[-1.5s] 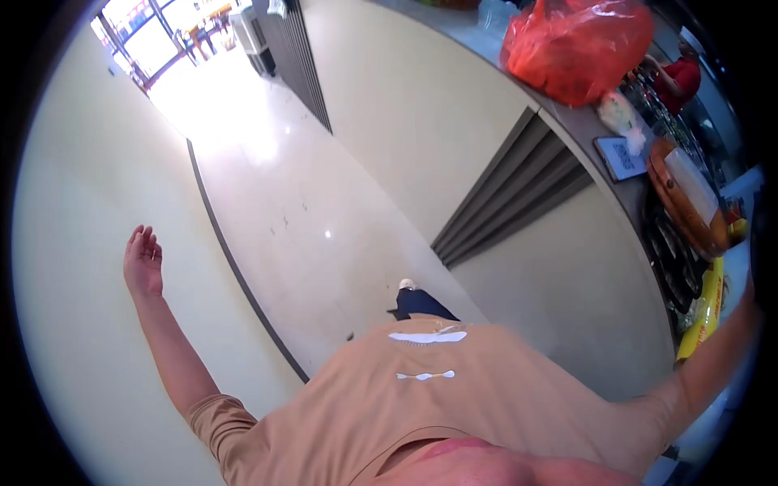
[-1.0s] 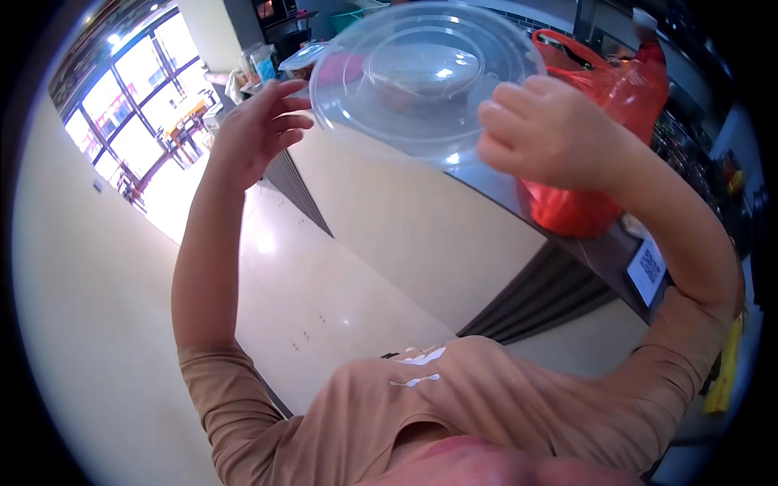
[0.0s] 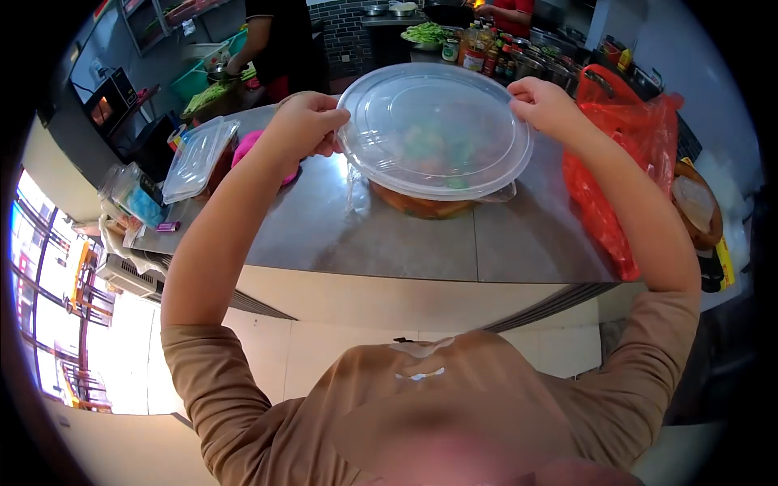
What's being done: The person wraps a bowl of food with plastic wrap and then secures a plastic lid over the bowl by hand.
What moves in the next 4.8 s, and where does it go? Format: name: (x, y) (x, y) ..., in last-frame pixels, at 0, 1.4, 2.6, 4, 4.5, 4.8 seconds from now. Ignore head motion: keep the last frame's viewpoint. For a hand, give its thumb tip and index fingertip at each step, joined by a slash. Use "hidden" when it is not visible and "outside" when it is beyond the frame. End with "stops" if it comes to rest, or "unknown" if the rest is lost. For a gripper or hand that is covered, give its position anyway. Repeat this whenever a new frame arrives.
round clear plastic lid: (434, 131) (435, 139) (435, 141) (437, 158) (441, 166) (445, 168)
plastic-wrapped bowl of food: (428, 170) (428, 170) (428, 170) (435, 179) (441, 185) (447, 189)
left hand: (348, 113)/(348, 113) (350, 118)/(352, 123) (425, 189)/(447, 127) (403, 127)/(370, 118) (417, 135)/(417, 101) (419, 135)/(402, 107)
right hand: (511, 103)/(508, 91) (505, 106)/(505, 99) (454, 103)/(444, 84) (464, 142)/(464, 106) (462, 137)/(444, 95) (459, 111)/(445, 81)

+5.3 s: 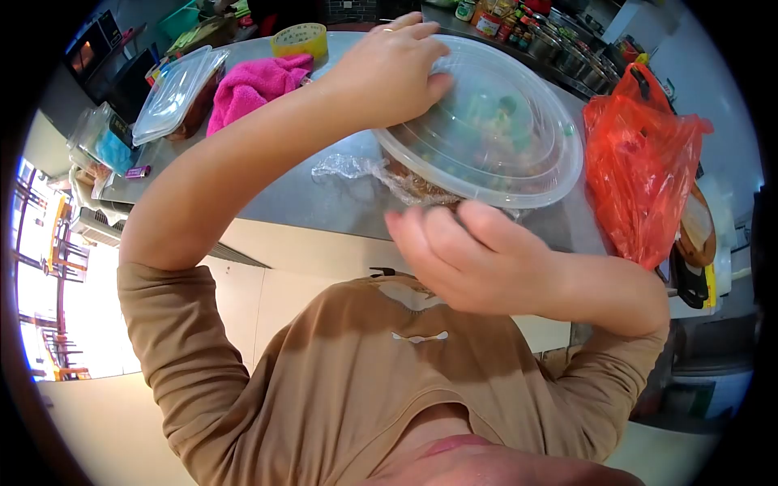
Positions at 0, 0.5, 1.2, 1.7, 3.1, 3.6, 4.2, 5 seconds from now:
round clear plastic lid: (477, 122) (477, 121) (480, 117) (494, 106) (527, 125) (492, 112) (484, 110) (485, 108)
strip of clear plastic wrap: (344, 168) (349, 289) (366, 295) (390, 332) (469, 287) (469, 278) (467, 304) (485, 282)
left hand: (447, 80)/(440, 55) (442, 210)/(505, 135) (433, 217)/(487, 146) (457, 216)/(490, 137) (501, 204)/(535, 166) (505, 213)/(533, 173) (521, 208)/(545, 173) (521, 204)/(542, 173)
right hand: (435, 236)/(413, 215) (403, 276)/(406, 267) (406, 261)/(404, 247) (384, 306)/(380, 298) (514, 283)/(515, 222) (502, 218)/(482, 218) (497, 254)/(479, 247) (506, 267)/(509, 271)

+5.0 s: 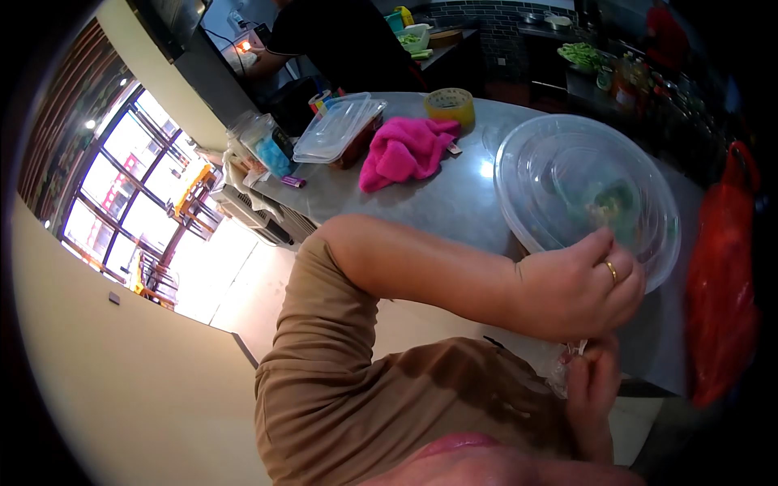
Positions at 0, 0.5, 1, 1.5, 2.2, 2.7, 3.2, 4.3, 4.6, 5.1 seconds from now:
round clear plastic lid: (587, 203) (588, 203) (579, 200) (588, 208) (627, 216) (624, 222) (626, 215) (559, 174) (547, 165) (580, 182)
strip of clear plastic wrap: (562, 369) (554, 378) (552, 381) (543, 382) (550, 388) (544, 404) (581, 389) (629, 328) (625, 311) (632, 315)
left hand: (603, 301)/(627, 273) (605, 301)/(627, 269) (601, 306)/(625, 273) (601, 300)/(623, 274) (594, 272)/(617, 249) (587, 260)/(610, 244) (575, 250)/(597, 239) (577, 271)/(621, 227) (569, 269)/(617, 228) (567, 271)/(616, 227)
right hand: (578, 359)/(580, 363) (579, 347)/(594, 325) (572, 353)/(575, 333) (558, 382)/(550, 381) (570, 391)/(565, 388) (557, 408)/(554, 406) (580, 395)/(583, 393) (640, 294)/(637, 269) (645, 296)/(636, 277) (648, 283)/(648, 278)

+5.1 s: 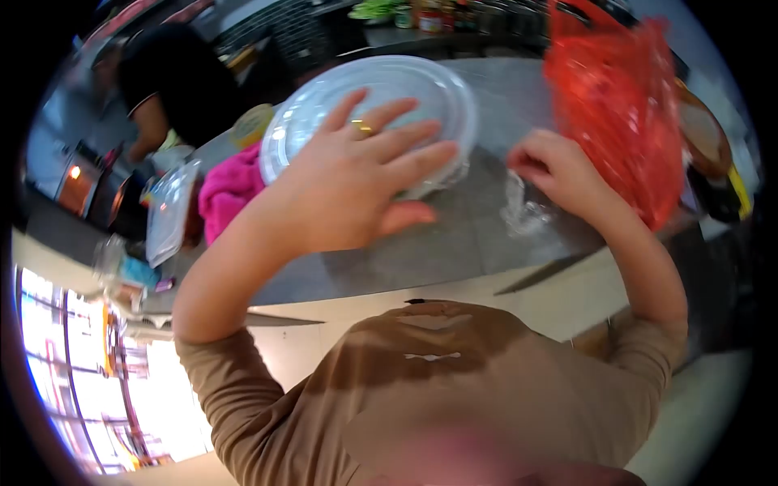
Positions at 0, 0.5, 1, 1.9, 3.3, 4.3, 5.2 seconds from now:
round clear plastic lid: (370, 128) (370, 128) (354, 132) (352, 154) (370, 170) (345, 176) (339, 175)
plastic-wrapped bowl of food: (377, 152) (377, 152) (370, 158) (402, 167) (400, 191) (400, 185) (400, 185)
strip of clear plastic wrap: (524, 209) (533, 186) (524, 185) (524, 185) (524, 185) hidden hidden
pink cloth: (231, 191) (231, 191) (231, 191) (231, 191) (231, 191) (231, 191) (222, 112)
left hand: (422, 219)/(447, 146) (371, 186)/(385, 111) (328, 111)/(326, 82) (344, 81)/(347, 83) (318, 94)/(329, 91) (267, 146)/(278, 99) (207, 97)/(216, 72)
right hand: (522, 171)/(520, 167) (559, 160)/(547, 143) (385, 106)/(396, 68) (393, 124)/(368, 84) (409, 126)/(409, 72) (447, 165)/(411, 107) (449, 159)/(410, 105)

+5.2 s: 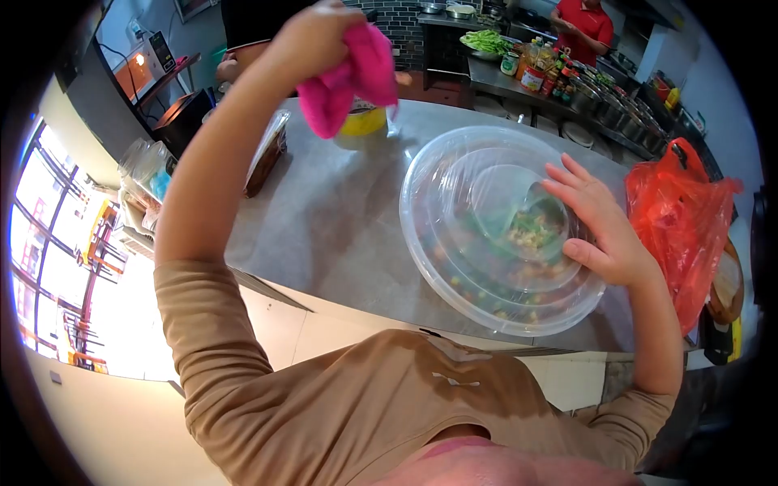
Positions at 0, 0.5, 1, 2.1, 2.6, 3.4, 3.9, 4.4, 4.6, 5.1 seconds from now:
pink cloth: (346, 79) (362, 122) (383, 91) (342, 120) stops
roll of yellowish tape: (361, 124) (346, 131) (328, 139) (291, 112) stops
left hand: (343, 57)/(363, 37) (364, 121)/(374, 103) (392, 83)/(390, 62) (413, 99)/(415, 87) (518, 182)/(527, 140) unknown

